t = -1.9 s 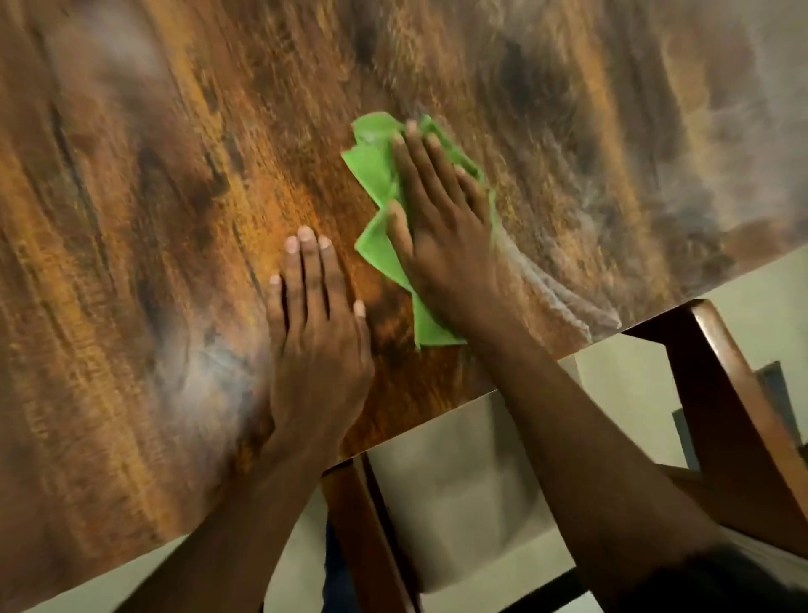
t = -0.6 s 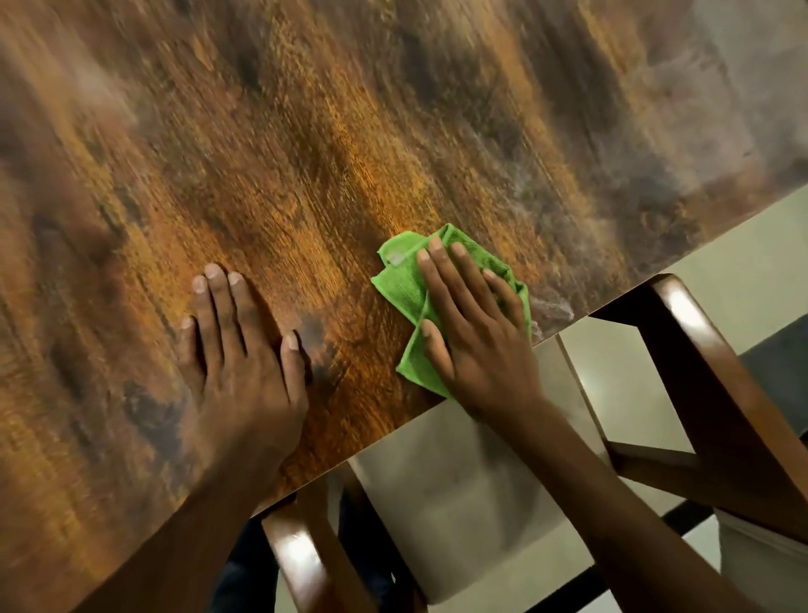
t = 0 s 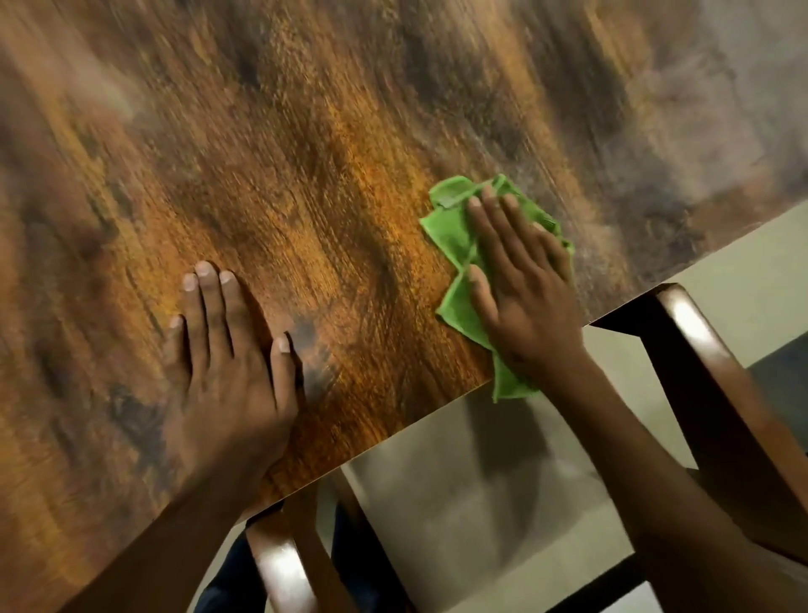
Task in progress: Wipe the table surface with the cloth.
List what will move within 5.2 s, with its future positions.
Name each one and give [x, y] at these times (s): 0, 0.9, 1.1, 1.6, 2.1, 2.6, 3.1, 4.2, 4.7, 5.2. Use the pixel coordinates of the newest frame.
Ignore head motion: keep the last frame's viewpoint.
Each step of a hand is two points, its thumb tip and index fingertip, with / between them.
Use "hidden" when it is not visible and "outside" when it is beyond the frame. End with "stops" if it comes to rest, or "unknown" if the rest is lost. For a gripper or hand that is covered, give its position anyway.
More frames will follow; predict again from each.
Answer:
green cloth: [495, 272] [242, 274] [38, 438] outside [208, 373] [372, 328] [382, 327] stops
right hand: [474, 263]/[486, 200] [178, 263]/[185, 193] outside outside [172, 381]/[148, 311] [342, 334]/[358, 269] outside unknown

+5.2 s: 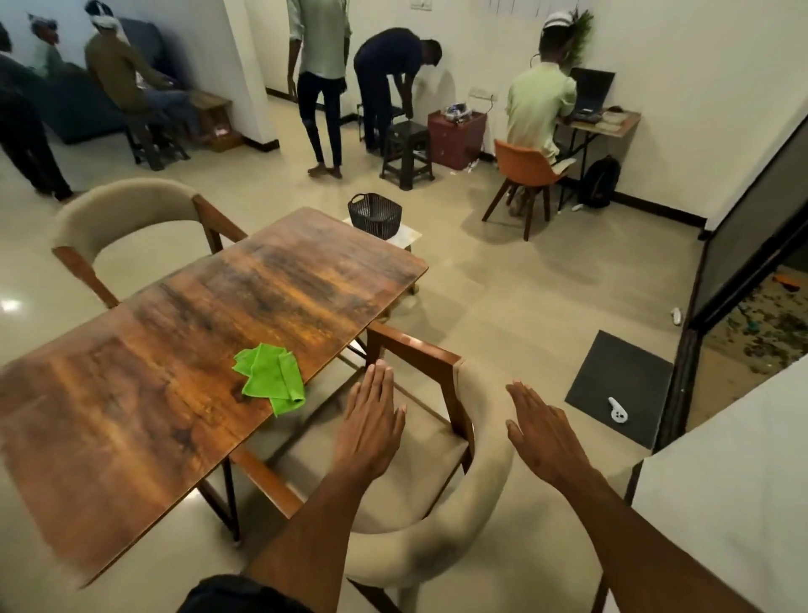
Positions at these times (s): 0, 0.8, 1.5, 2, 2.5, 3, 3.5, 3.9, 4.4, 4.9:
left hand: [401, 401]/[387, 363] [413, 375]/[394, 345] [491, 317]/[471, 298] [477, 307]/[455, 292] [468, 298]/[446, 287] [459, 288]/[437, 282] [415, 274]/[392, 272] [380, 270]/[358, 270] [348, 305]/[327, 314] [271, 347]/[250, 348]
right hand: [509, 414]/[514, 379] [523, 377]/[529, 350] [558, 315]/[554, 297] [533, 291]/[528, 273] [522, 284]/[514, 271] [493, 271]/[481, 262] [457, 261]/[444, 254] [416, 254]/[402, 248] [374, 277]/[356, 276] [339, 292]/[323, 290]

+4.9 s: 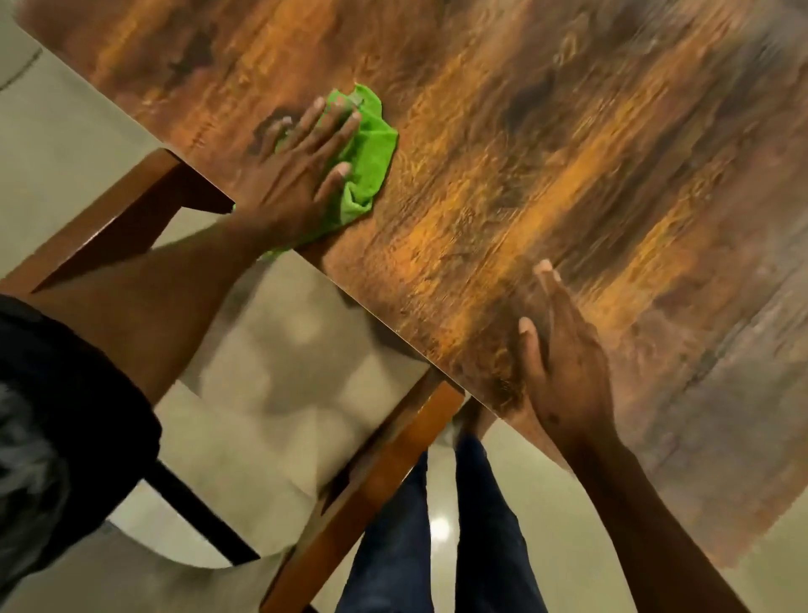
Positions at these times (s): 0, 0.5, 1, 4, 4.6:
green cloth: [338, 164] [474, 247] [499, 264] hidden [508, 305]
left hand: [348, 162]/[354, 112] [512, 268]/[515, 210] [407, 197]/[401, 146] unknown
right hand: [529, 317]/[545, 267] [494, 284]/[519, 240] [467, 250]/[523, 219] unknown

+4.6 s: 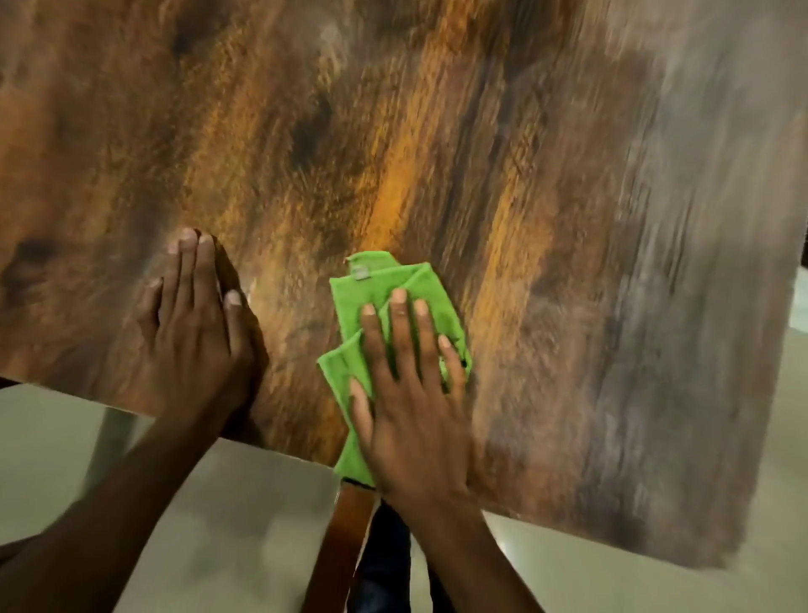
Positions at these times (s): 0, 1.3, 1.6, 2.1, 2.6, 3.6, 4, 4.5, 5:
green cloth: [391, 354] [412, 370] [504, 391] [529, 404] [571, 417] [625, 444] [640, 412] [678, 262] [663, 379]
left hand: [226, 292]/[197, 237] [351, 318]/[336, 264] [354, 322]/[336, 267] [359, 325]/[341, 267] [356, 329]/[331, 275] [526, 370]/[521, 311] [527, 372]/[517, 311] stops
right hand: [360, 379]/[383, 309] [375, 390]/[404, 328] [475, 397]/[501, 336] [499, 415]/[527, 357] [545, 424]/[570, 362] [597, 468]/[627, 403] [619, 423]/[637, 358] [667, 267]/[663, 203] [660, 403]/[621, 354]

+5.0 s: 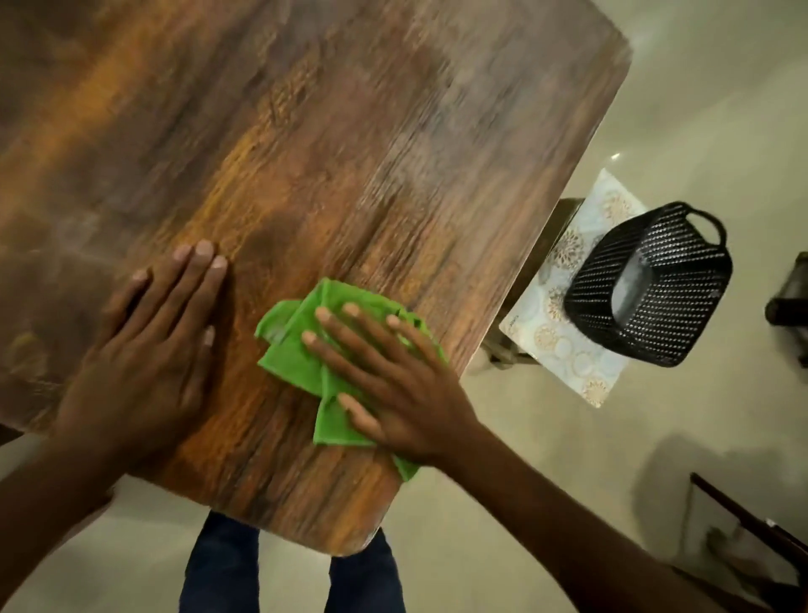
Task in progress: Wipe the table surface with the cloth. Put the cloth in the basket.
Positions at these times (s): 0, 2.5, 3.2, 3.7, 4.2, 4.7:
green cloth: [351, 367] [473, 250] [363, 438] [368, 433] [591, 459] [767, 454]
left hand: [207, 327]/[213, 258] [209, 317]/[208, 248] [318, 470]/[283, 391] [400, 465]/[310, 420] [584, 427]/[555, 406] [753, 410]/[751, 412]
right hand: [343, 389]/[318, 333] [442, 251]/[457, 195] [335, 493]/[340, 416] [398, 473]/[433, 426] [711, 484]/[677, 455] outside

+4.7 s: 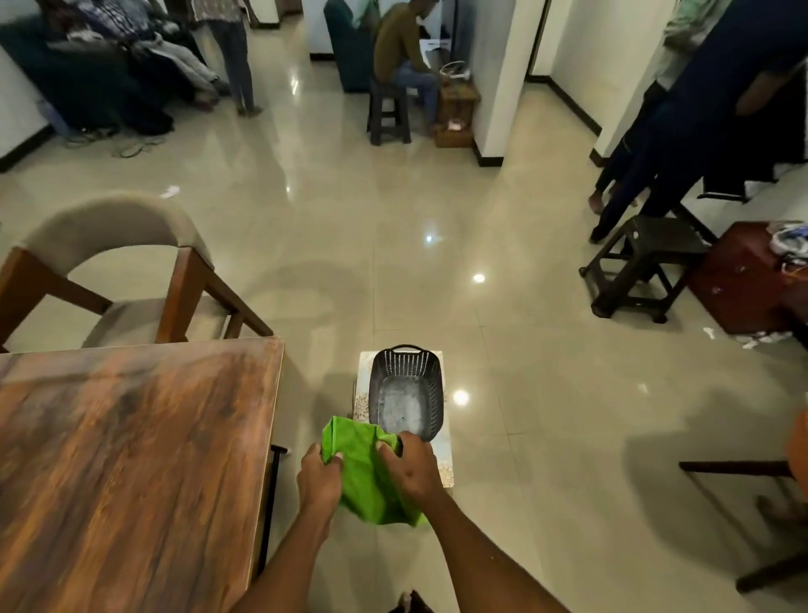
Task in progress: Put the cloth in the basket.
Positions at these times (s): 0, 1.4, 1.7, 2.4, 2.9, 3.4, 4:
green cloth: [367, 470] [404, 393] [412, 357] [406, 398] [406, 394] [409, 400] [409, 400]
black plastic basket: [407, 394] [407, 394] [407, 394] [407, 394] [407, 394] [407, 400] [442, 392]
left hand: [337, 460]/[337, 461] [376, 389]/[385, 365] [386, 353]/[394, 330] [400, 392]/[400, 377] [396, 392]/[389, 368] [372, 395]/[367, 384] [379, 371]/[380, 373]
right hand: [379, 441]/[391, 454] [430, 371]/[424, 360] [432, 332]/[427, 335] [409, 383]/[419, 380] [423, 395]/[428, 371] [440, 396]/[442, 395] [468, 391]/[467, 393]

